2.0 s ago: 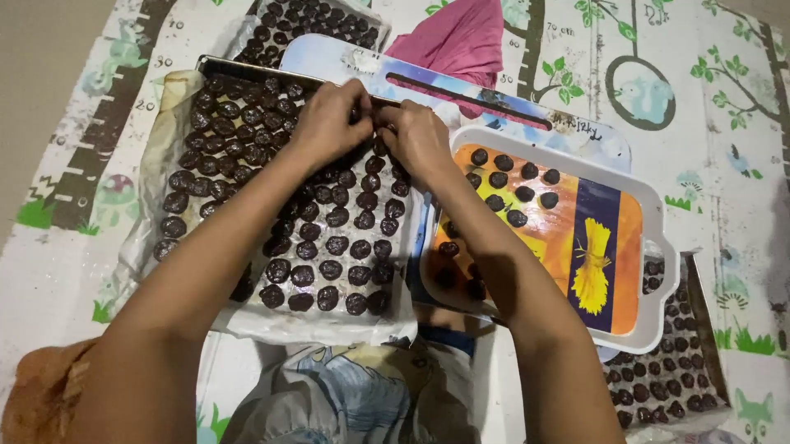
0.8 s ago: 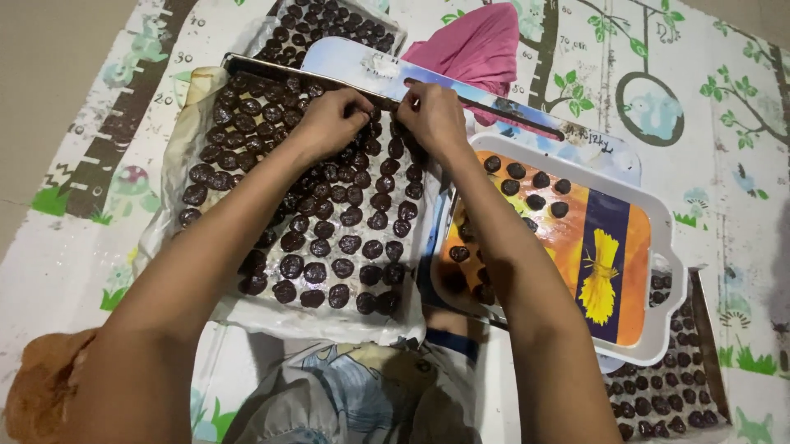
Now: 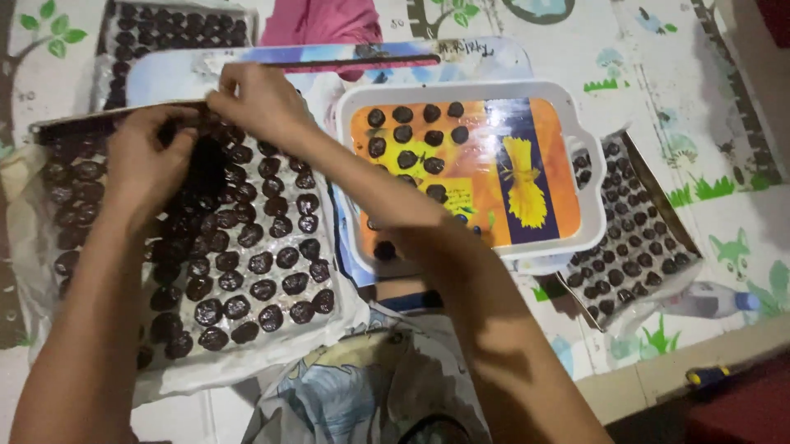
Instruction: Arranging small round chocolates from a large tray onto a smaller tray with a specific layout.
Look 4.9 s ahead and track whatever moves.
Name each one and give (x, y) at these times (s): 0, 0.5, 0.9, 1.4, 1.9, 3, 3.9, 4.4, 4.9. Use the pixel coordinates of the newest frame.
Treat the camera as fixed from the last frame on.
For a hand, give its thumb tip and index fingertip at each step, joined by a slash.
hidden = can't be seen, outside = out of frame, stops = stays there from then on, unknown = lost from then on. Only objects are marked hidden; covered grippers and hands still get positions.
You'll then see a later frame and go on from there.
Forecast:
small round dark chocolate: (217, 104) (474, 155) (462, 163) stops
small round dark chocolate: hidden (300, 139) (358, 157) (417, 176) (467, 191) stops
left hand: (190, 132)/(193, 114) (295, 145)/(308, 123) (435, 197)/(440, 189) (472, 198)/(471, 193) (419, 177)/(431, 153) (188, 181)/(181, 131) (237, 169)/(228, 165) (232, 171)/(221, 151) (219, 167)/(217, 150)
right hand: (214, 99)/(223, 111) (478, 151)/(476, 158) (472, 161)/(470, 151) (477, 158)/(463, 154) (473, 197)/(473, 192) (424, 246)/(419, 228) (240, 143)/(224, 135) (242, 152)/(230, 138) (230, 149)/(230, 140)

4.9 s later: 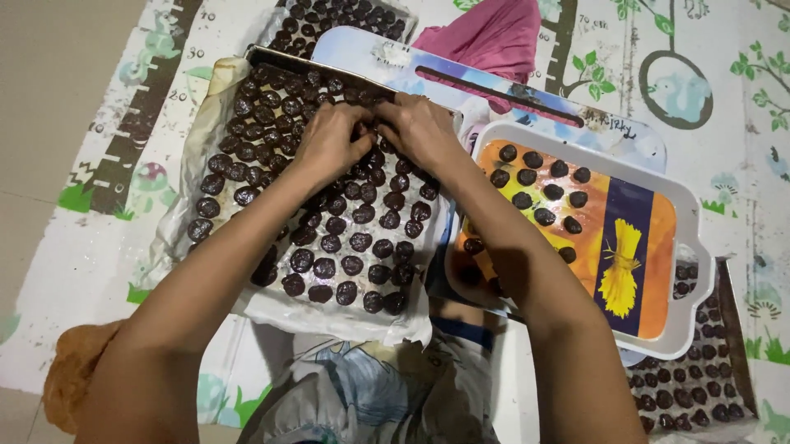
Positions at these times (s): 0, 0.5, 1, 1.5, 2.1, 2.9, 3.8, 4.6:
small round dark chocolate: hidden (425, 85) (627, 246) (571, 285) (561, 286) stops
small round dark chocolate: hidden (360, 104) (401, 147) hidden hidden hidden (525, 296) (525, 296)
left hand: (366, 142)/(368, 127) (348, 94)/(364, 93) (402, 140)/(414, 124) (521, 302)/(540, 300) (522, 237)/(527, 234) (361, 117)/(366, 112) (401, 133)/(399, 118) (413, 133)/(397, 131)
right hand: (379, 131)/(381, 124) (431, 78)/(426, 80) (619, 239)/(618, 242) (562, 284)/(572, 274) (595, 269)/(596, 263) (568, 270)/(564, 264) (580, 280)/(576, 276) (580, 289)/(577, 283)

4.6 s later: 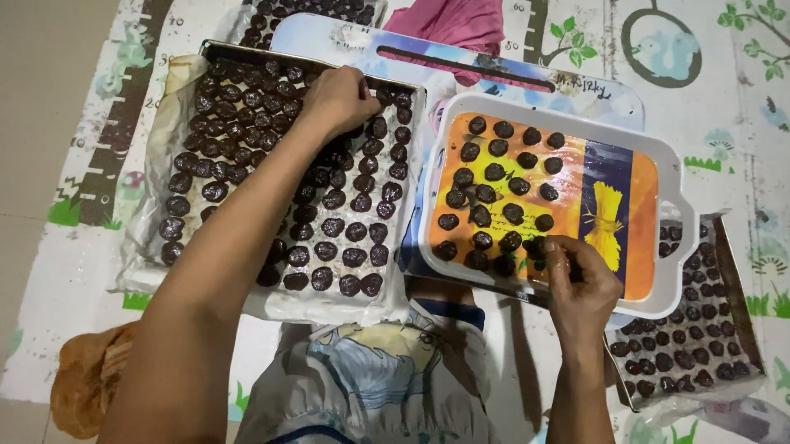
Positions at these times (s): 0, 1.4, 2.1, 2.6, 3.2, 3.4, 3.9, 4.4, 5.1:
small round dark chocolate: hidden hidden hidden hidden (421, 95) (437, 90) (417, 102) (566, 107) (591, 157)
left hand: (379, 108)/(363, 107) (329, 85)/(324, 84) (344, 111)/(349, 110) (377, 108)/(382, 109) (379, 108)/(378, 107) (391, 108)/(395, 80) (403, 118)/(402, 112) (416, 109)/(405, 92) (393, 169)/(405, 154)
right hand: (554, 247)/(552, 241) (360, 93)/(377, 95) (406, 78)/(387, 76) (413, 110)/(420, 102) (429, 89)/(428, 100) (444, 82)/(441, 95) (421, 92)/(419, 104) (573, 94)/(563, 107) (606, 150)/(604, 157)

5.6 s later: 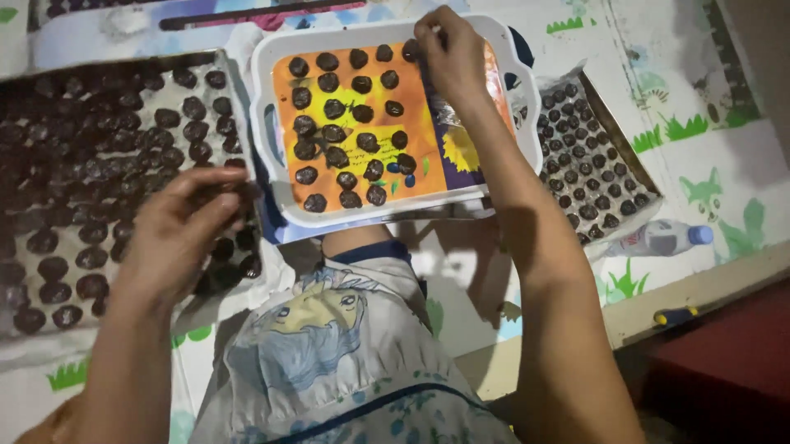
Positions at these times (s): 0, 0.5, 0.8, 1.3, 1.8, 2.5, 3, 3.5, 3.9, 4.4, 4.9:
small round dark chocolate: (246, 191) (261, 237) (257, 259) (441, 92) (420, 76) stops
left hand: (234, 203)/(242, 183) (258, 246)/(248, 227) (232, 272)/(230, 255) (93, 309)/(94, 304) (57, 318)/(56, 308) (118, 271)/(123, 254) (25, 179)/(24, 157) (122, 151)/(119, 131) (161, 142)/(154, 133) (164, 132)/(152, 111) (105, 120)/(103, 99)
right hand: (424, 28)/(419, 33) (253, 256)/(242, 232) (265, 249)/(252, 243) (438, 94)/(439, 95) (416, 72)/(427, 67) (242, 136)/(230, 131) (284, 156)/(284, 150) (160, 117)/(147, 109) (153, 102)/(146, 97) (136, 72)/(127, 73) (148, 86)/(142, 91)

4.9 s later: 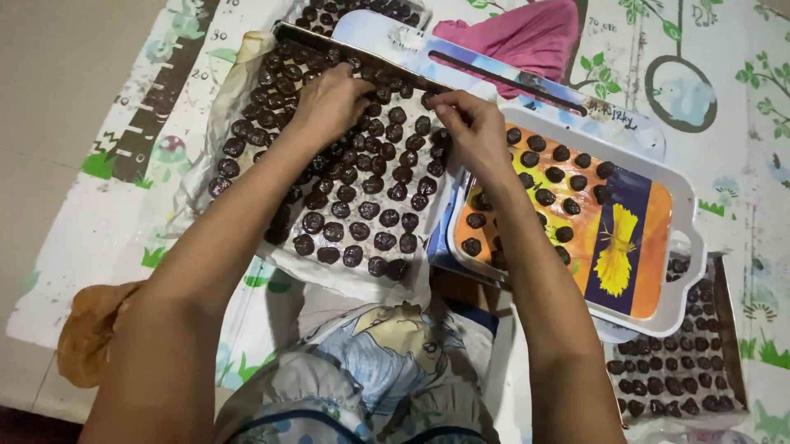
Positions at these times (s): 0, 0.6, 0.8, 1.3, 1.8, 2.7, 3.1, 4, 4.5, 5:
small round dark chocolate: hidden hidden hidden hidden (381, 72) (606, 203) (596, 207) (592, 213) stops
small round dark chocolate: hidden hidden hidden hidden hidden hidden (482, 202) (592, 236) (582, 238) (583, 236)
left hand: (365, 102)/(372, 88) (376, 99)/(377, 81) (384, 96)/(389, 107) (402, 104)/(395, 81) (397, 72)/(380, 65) (463, 208)/(495, 191) (485, 214)/(490, 198) (446, 150)/(452, 124) (360, 96)/(363, 82) (370, 101)/(381, 89)
right hand: (439, 105)/(427, 105) (551, 153)/(544, 144) (563, 158)/(555, 150) (582, 196)/(572, 190) (664, 225)/(657, 216) (618, 203)/(614, 198) (603, 208)/(609, 203) (597, 237)/(601, 228) stops

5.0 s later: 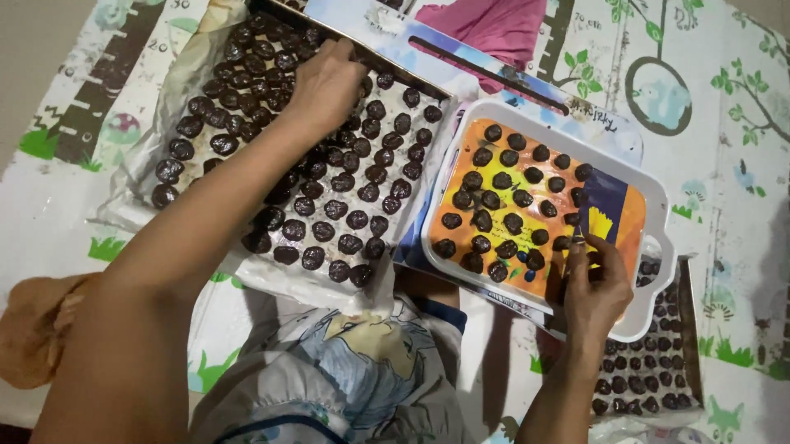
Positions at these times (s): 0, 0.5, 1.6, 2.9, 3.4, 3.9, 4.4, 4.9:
small round dark chocolate: hidden hidden (344, 50) (497, 250) (562, 268) (558, 263) stops
left hand: (347, 91)/(359, 78) (326, 59)/(341, 41) (349, 70)/(344, 58) (471, 262)/(504, 238) (311, 90)/(318, 74) (327, 84)/(331, 64) (347, 88)/(326, 73) (346, 85)/(345, 70)
right hand: (580, 247)/(586, 237) (588, 250)/(590, 243) (588, 255)/(590, 245) (494, 258)/(498, 246) (567, 260)/(568, 260) (578, 255)/(587, 243) (586, 260)/(596, 252) (588, 261)/(595, 254)

